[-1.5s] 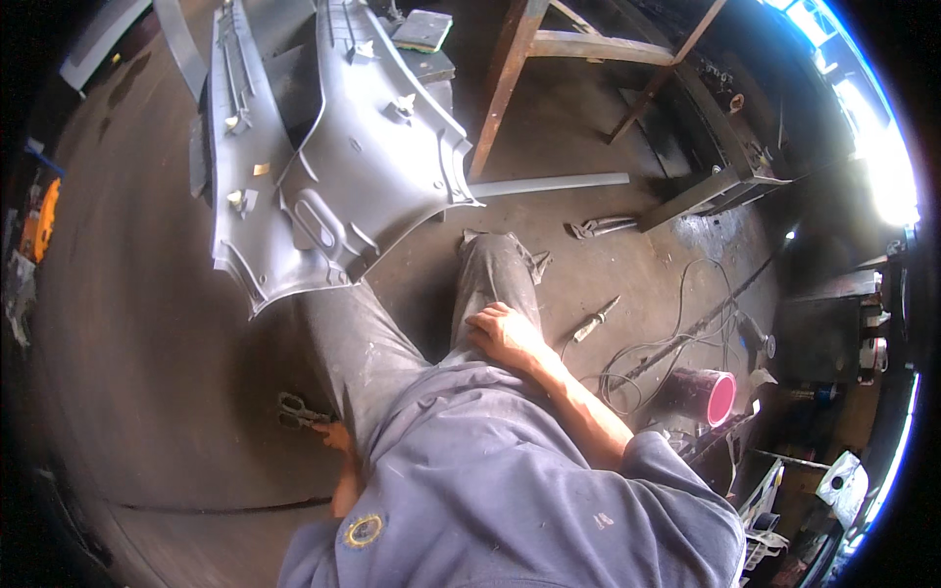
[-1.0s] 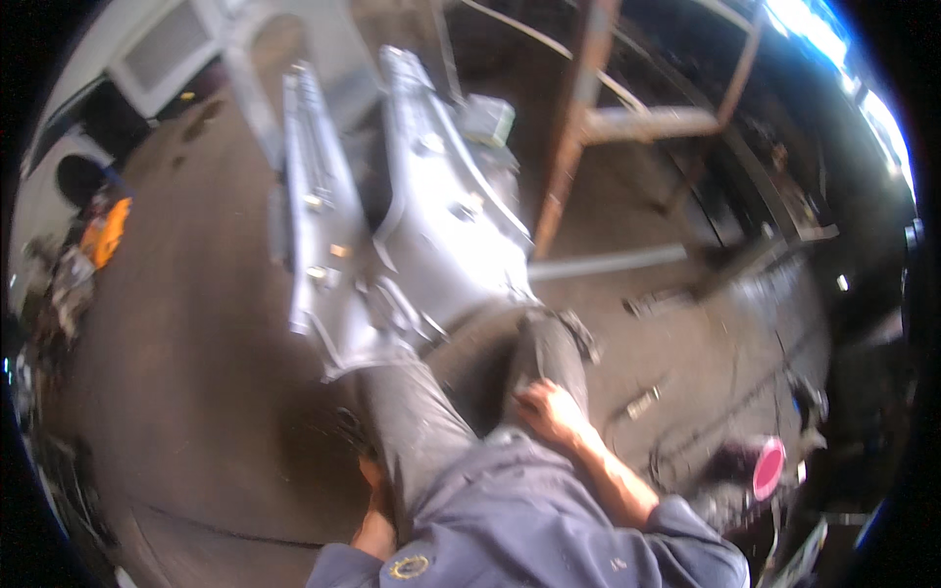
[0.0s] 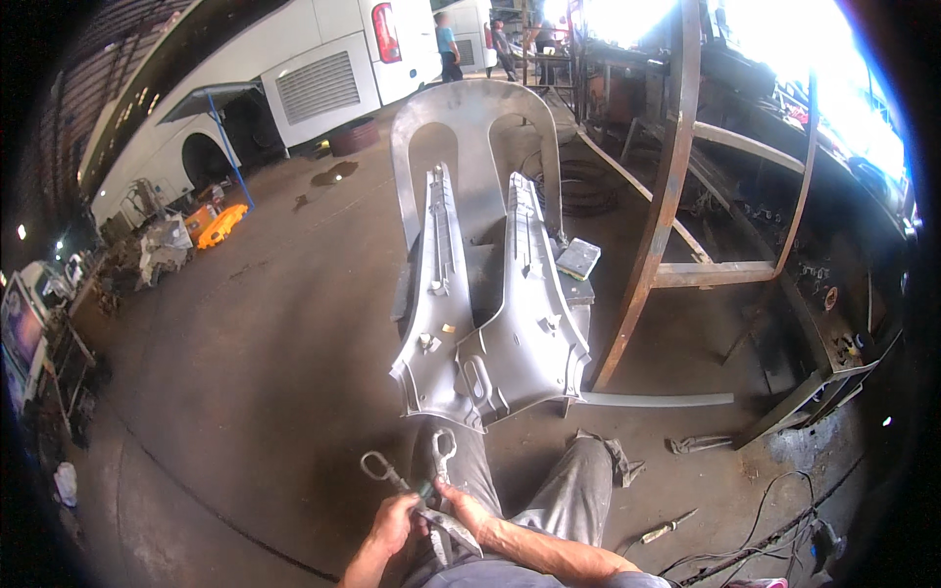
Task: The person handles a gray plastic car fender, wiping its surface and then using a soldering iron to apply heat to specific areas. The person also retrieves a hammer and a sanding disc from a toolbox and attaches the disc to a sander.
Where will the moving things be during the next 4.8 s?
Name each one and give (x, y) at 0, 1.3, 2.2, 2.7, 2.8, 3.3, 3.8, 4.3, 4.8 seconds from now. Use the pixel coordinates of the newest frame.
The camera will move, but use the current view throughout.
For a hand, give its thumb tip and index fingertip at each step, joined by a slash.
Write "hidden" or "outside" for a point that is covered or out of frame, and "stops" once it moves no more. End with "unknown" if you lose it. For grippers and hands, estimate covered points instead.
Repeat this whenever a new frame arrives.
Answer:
metal tin snips: (428, 510) (673, 508) outside stops
crumpled brownish rag: hidden (587, 587) (587, 587) outside outside stops
left hand: (410, 493)/(423, 498) (464, 468)/(457, 459) (461, 440)/(456, 432) (476, 422)/(472, 411) (478, 421)/(474, 409) (475, 424)/(470, 412) (482, 431)/(462, 397) (464, 502)/(434, 450) (441, 528)/(413, 498)
right hand: (439, 478)/(419, 500) (664, 515)/(677, 500) outside outside outside outside (647, 531)/(655, 533) (545, 484)/(589, 478) (532, 534)/(577, 542)

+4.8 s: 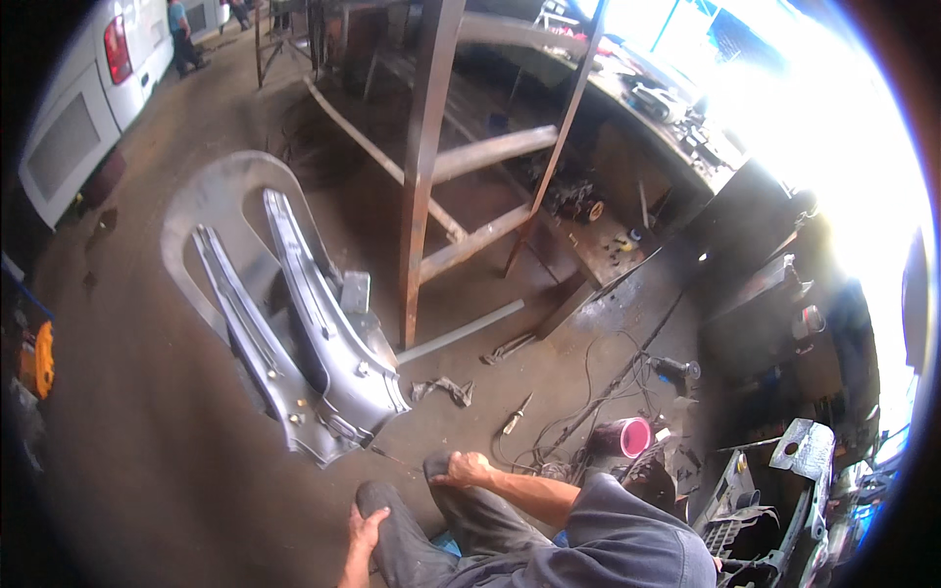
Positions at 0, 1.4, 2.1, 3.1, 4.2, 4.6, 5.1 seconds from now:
left hand: (387, 510)/(356, 501) (470, 545)/(459, 565) (447, 573)/(441, 587) outside outside/(249, 574) (241, 576)/(237, 545) (225, 501)/(224, 475)
right hand: (432, 482)/(459, 468) (505, 448)/(508, 420) (500, 477)/(504, 445) outside outside outside outside

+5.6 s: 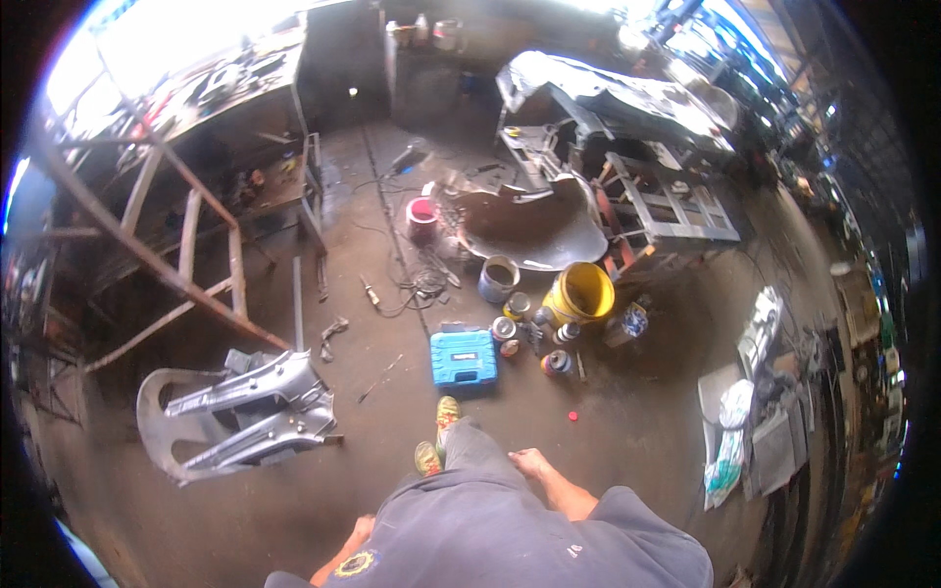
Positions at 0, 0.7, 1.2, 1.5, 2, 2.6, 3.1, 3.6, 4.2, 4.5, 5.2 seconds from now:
left hand: (382, 516)/(378, 517) (415, 484)/(404, 484) unknown
right hand: (508, 454)/(512, 458) (524, 471)/(520, 484) (534, 540)/(532, 548) (511, 547)/(513, 550) (504, 536)/(512, 536) (495, 469)/(504, 465) (473, 394)/(479, 398) (416, 258)/(407, 268) (396, 172)/(400, 180) (400, 167)/(405, 172) (394, 81)/(396, 84)

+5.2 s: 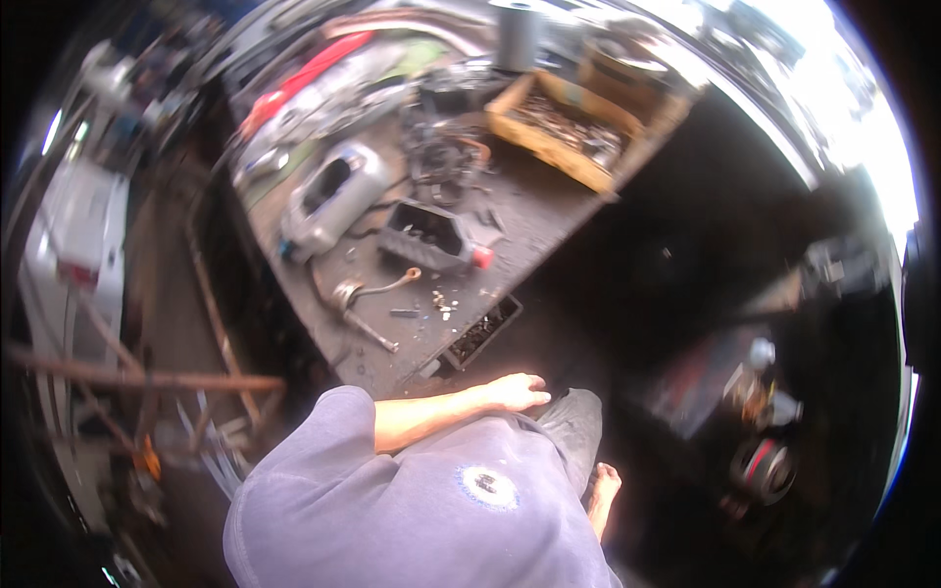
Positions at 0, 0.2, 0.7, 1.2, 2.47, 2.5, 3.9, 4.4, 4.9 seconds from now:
left hand: (544, 398)/(539, 384) (526, 375)/(515, 367) (557, 424)/(552, 431) (521, 443)/(522, 433) (483, 496)/(497, 483) (483, 497)/(497, 484) (410, 545)/(420, 539) (293, 583)/(307, 584) (270, 586)/outside
right hand: (597, 463)/(597, 463) (623, 393)/(626, 396) (600, 333)/(604, 330) (525, 325)/(527, 316) (403, 439)/(395, 422) (404, 440)/(396, 422) (319, 514)/(319, 505) (260, 529)/(262, 522) (286, 570)/(292, 569)

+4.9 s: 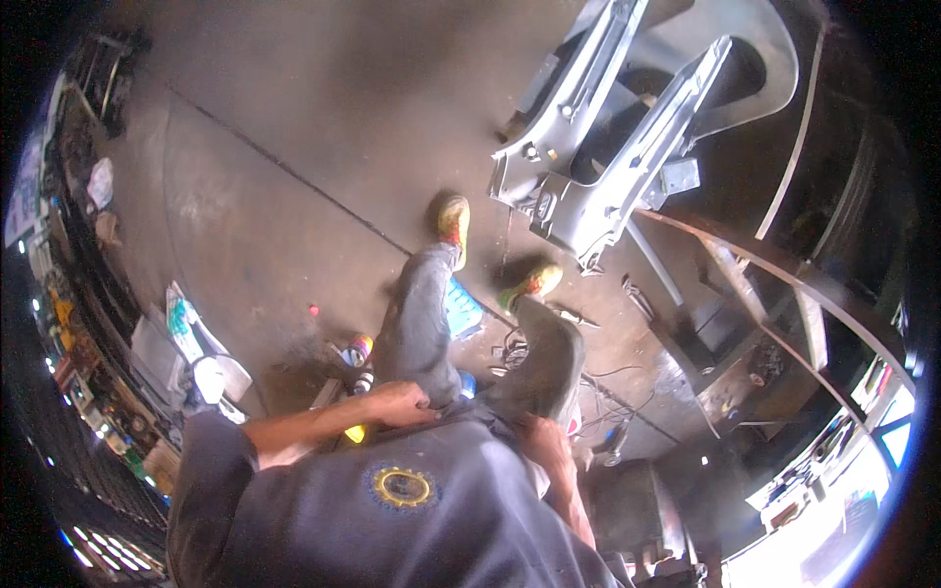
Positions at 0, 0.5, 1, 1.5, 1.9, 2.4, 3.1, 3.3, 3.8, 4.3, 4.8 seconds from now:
thin flat metal strip: (507, 235) (509, 231) (512, 228) (507, 194) (495, 185) (487, 173) (475, 209) (480, 209) (470, 205) (550, 305) (691, 454)
left hand: (442, 414)/(420, 411) (463, 229)/(453, 224) (475, 186)/(465, 178) (482, 160)/(485, 155) (450, 144)/(449, 148) (434, 131)/(434, 132) (472, 220)/(478, 218) (470, 215)/(475, 213) (458, 203)/(461, 199) (572, 332)/(570, 323) (697, 457)/(693, 450)
right hand: (518, 421)/(519, 416) (505, 226)/(511, 228) (504, 184)/(510, 184) (484, 165)/(492, 157) (470, 173)/(474, 162) (481, 183)/(488, 173) (467, 198)/(474, 193) (467, 195)/(471, 190) (454, 204)/(456, 196) (526, 291)/(533, 285) (663, 429)/(671, 429)

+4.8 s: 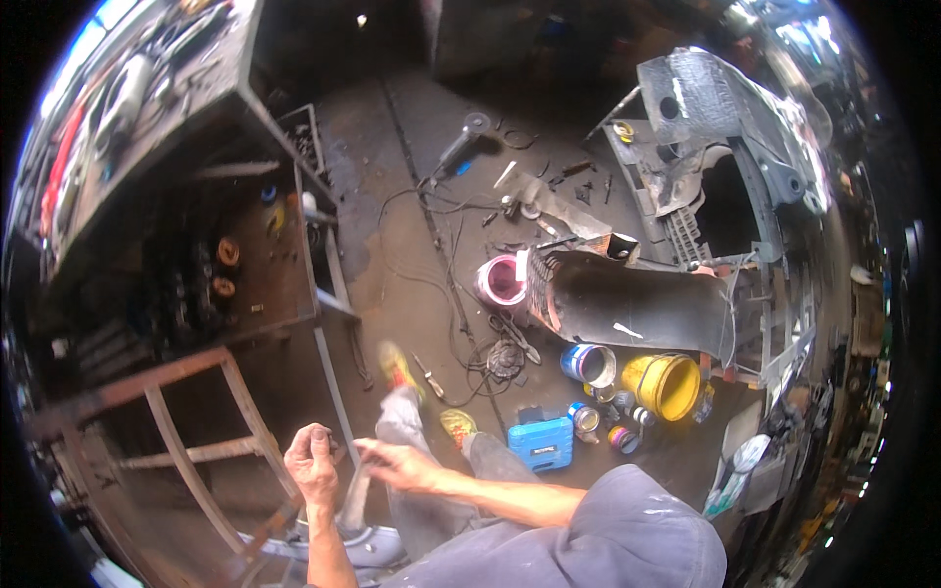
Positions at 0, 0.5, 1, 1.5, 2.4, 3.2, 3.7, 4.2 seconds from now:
thin flat metal strip: (332, 448) (287, 307) (301, 128) hidden hidden (697, 44) (739, 45) (753, 59)
ball-peen hammer: (573, 171) (573, 171) (573, 171) (573, 171) (574, 39) (716, 56) (755, 61) (756, 61)
left hand: (320, 432)/(327, 435) (311, 256)/(316, 255) (346, 108)/(346, 118) (378, 78)/(377, 82) (466, 29)/(460, 33) (701, 44)/(695, 48) (752, 55)/(744, 56) (759, 67)/(757, 66)
right hand: (371, 471)/(357, 441) (475, 299)/(488, 287) (495, 191)/(504, 195) (549, 180)/(553, 191) (557, 40)/(552, 44) (706, 53)/(707, 58) (750, 56)/(751, 65) (758, 67)/(756, 72)

